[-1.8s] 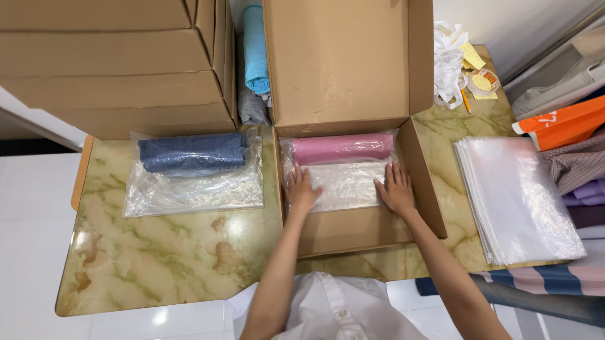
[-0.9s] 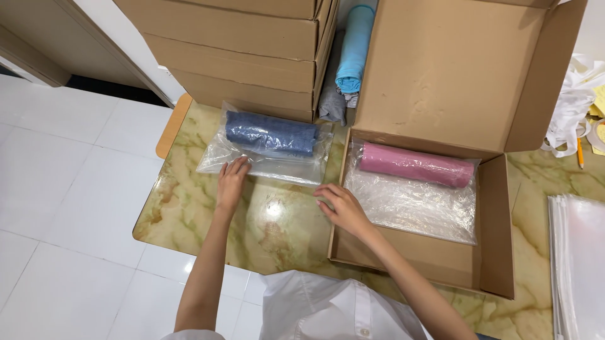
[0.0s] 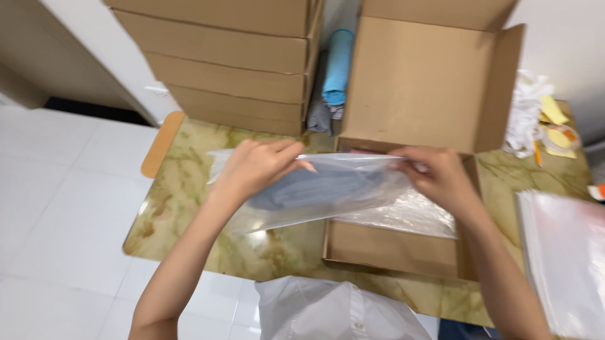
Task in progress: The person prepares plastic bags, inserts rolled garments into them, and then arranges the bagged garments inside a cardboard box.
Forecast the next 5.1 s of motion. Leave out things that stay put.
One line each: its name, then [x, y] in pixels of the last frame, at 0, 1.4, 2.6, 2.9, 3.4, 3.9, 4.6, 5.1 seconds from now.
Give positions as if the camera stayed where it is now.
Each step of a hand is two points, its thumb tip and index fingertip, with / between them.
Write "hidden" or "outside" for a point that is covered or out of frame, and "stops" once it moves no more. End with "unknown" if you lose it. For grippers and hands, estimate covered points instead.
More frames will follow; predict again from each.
rolled dark blue garment in clear plastic bag: [317, 189] [402, 213] [392, 210] stops
cardboard box with hinged lid: [408, 170] [408, 170] [408, 170] [408, 170] [406, 170] [404, 170] [368, 185] [368, 179]
left hand: [307, 164]/[289, 161] [365, 252]/[358, 240] [374, 185]/[356, 169] [403, 202]/[399, 182] [352, 115]/[336, 115] [343, 113]/[340, 116] [300, 161]/[300, 162] [298, 158]/[300, 155]
right hand: [395, 168]/[388, 159] [434, 260]/[435, 246] [421, 196]/[445, 187] [404, 194]/[409, 180] [463, 208]/[469, 201] [461, 208]/[463, 201] [469, 201]/[449, 194] [452, 183]/[452, 180]

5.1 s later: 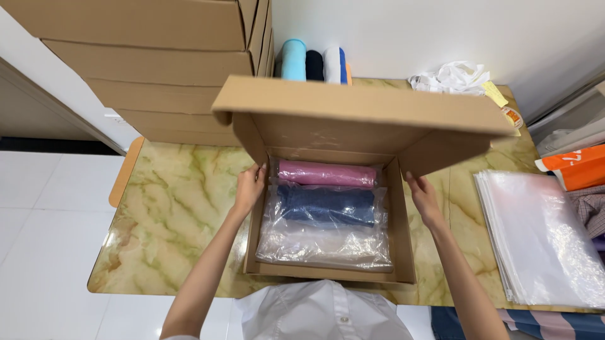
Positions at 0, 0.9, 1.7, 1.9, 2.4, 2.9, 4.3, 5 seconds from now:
cardboard box with hinged lid: [333, 179] [333, 208] [328, 216] stops
left hand: [263, 167]/[265, 164] [256, 179]/[263, 173] [263, 243]/[250, 229] [252, 251]/[251, 248] [251, 251]/[252, 258] [242, 258]/[247, 250] [247, 261]/[250, 251] [317, 260]/[320, 243]
right hand: [410, 172]/[410, 170] [419, 200]/[414, 197] [399, 255]/[410, 240] [404, 264]/[409, 263] [404, 263]/[408, 270] [383, 266]/[404, 252] [367, 283]/[367, 247] [333, 269]/[328, 252]

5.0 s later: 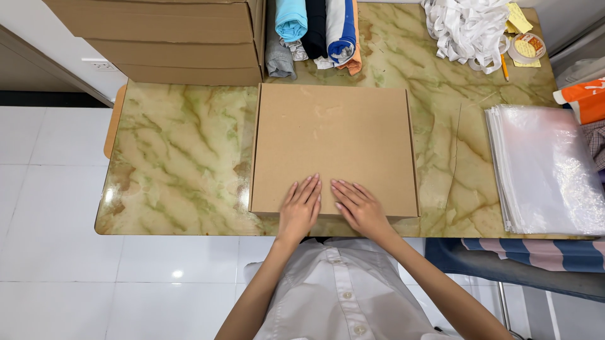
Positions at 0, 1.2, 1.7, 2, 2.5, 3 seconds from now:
left hand: [319, 197]/[322, 181] [329, 211]/[324, 185] [325, 212]/[330, 186] [322, 213]/[330, 184] [337, 183]/[334, 158] [362, 129]/[358, 110]
right hand: [336, 204]/[330, 188] [349, 197]/[344, 187] [395, 172]/[399, 162] [411, 156]/[413, 149] [415, 156]/[412, 150] [424, 142]/[419, 144]

